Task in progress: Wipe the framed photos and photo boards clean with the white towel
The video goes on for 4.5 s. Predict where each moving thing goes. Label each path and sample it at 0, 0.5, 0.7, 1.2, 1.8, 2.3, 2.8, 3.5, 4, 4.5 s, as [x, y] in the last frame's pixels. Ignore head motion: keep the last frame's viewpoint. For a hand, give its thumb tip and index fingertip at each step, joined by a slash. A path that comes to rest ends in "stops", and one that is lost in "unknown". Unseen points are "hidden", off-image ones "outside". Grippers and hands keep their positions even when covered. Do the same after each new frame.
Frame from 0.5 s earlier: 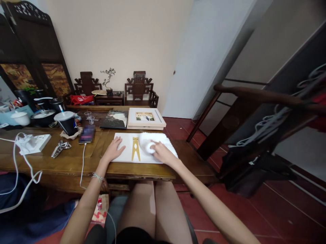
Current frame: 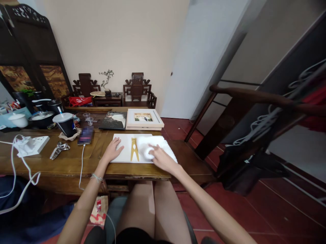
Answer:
white towel: [156, 146] [147, 134] [149, 134] [153, 147] [154, 148] [148, 136] [142, 148] [136, 149] [138, 153] [133, 140]
left hand: [123, 146]/[122, 141] [123, 147]/[122, 141] [123, 147]/[122, 141] [123, 147]/[121, 141] [123, 147]/[122, 141] [119, 145]/[121, 140] [119, 145]/[121, 140] [118, 145]/[121, 140] [118, 145]/[121, 140] [115, 140]/[118, 136]
right hand: [157, 158]/[149, 158] [151, 137]/[145, 139] [150, 141]/[144, 142] [159, 156]/[151, 157] [158, 157]/[151, 160] [141, 145]/[137, 143] [135, 159]/[131, 157] [132, 160]/[127, 159] [128, 164]/[126, 164] [120, 151]/[120, 148]

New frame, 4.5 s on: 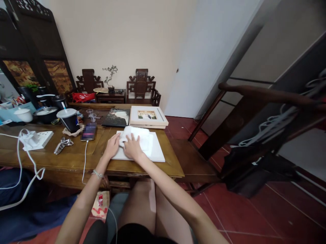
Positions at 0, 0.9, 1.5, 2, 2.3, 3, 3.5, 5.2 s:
white towel: [137, 138] [127, 131] [160, 147] [154, 133] [160, 143] [156, 146] [152, 136] [130, 148]
left hand: [118, 137]/[121, 133] [122, 142]/[125, 138] [123, 143]/[124, 137] [123, 143]/[125, 138] [124, 143]/[125, 138] [124, 143]/[125, 138] [122, 142]/[125, 138] [113, 134]/[118, 132]
right hand: [123, 148]/[123, 145] [119, 133]/[120, 129] [153, 157]/[153, 160] [148, 135]/[148, 139] [151, 146]/[151, 151] [146, 150]/[144, 152] [143, 137]/[141, 142] [121, 160]/[124, 160]

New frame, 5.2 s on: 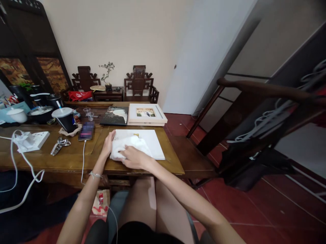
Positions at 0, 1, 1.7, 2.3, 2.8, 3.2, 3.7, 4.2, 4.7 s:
white towel: [129, 147] [152, 130] [153, 131] [162, 145] [161, 143] [159, 139] [166, 154] [147, 138] [147, 136]
left hand: [112, 132]/[117, 130] [120, 141]/[123, 137] stops
right hand: [121, 159]/[123, 159] [144, 126]/[146, 127] [150, 136]/[145, 134] [160, 149]/[153, 145] [158, 148]/[151, 146] [157, 142]/[153, 143] [167, 161]/[160, 161] [142, 144]/[137, 144] [140, 140]/[136, 140]

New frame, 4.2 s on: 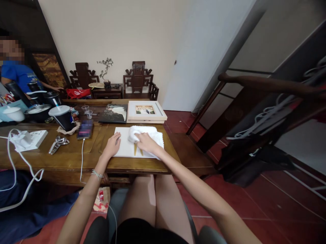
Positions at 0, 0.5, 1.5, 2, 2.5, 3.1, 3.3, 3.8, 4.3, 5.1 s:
white towel: [146, 136] [146, 134] [134, 144] [128, 127] [159, 132] [154, 130] [158, 137] [157, 134] [163, 154] [149, 151]
right hand: [141, 142]/[136, 142] [139, 139]/[135, 138] [127, 152]/[122, 149] [124, 128]/[124, 128] [156, 137]/[152, 137] [153, 132]/[149, 132] [156, 145]/[152, 145] [156, 136]/[153, 138] [172, 168]/[164, 169] [151, 160]/[148, 162]

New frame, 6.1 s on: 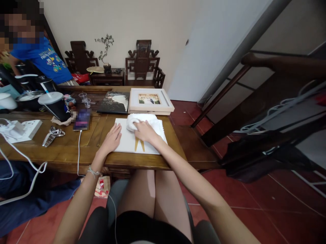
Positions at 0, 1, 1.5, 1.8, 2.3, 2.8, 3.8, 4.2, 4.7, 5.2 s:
white towel: [145, 125] [132, 139] [128, 121] [140, 129] [166, 145] [159, 128] [165, 144] [159, 124] [169, 155] [159, 124]
left hand: [121, 134]/[123, 126] [112, 125]/[118, 119] [121, 133]/[124, 129] stops
right hand: [137, 132]/[132, 130] [127, 153]/[121, 150] [121, 122]/[122, 122] unknown

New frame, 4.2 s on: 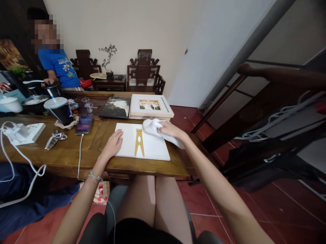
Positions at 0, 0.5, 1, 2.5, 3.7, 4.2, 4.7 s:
white towel: [159, 129] [169, 161] [159, 129] [150, 130] [144, 132] [143, 139] [143, 125]
right hand: [160, 132]/[156, 133] [175, 175]/[166, 176] [155, 137]/[151, 137] [143, 138]/[139, 136] [136, 140]/[133, 138] [140, 148]/[136, 149] [141, 125]/[137, 123]

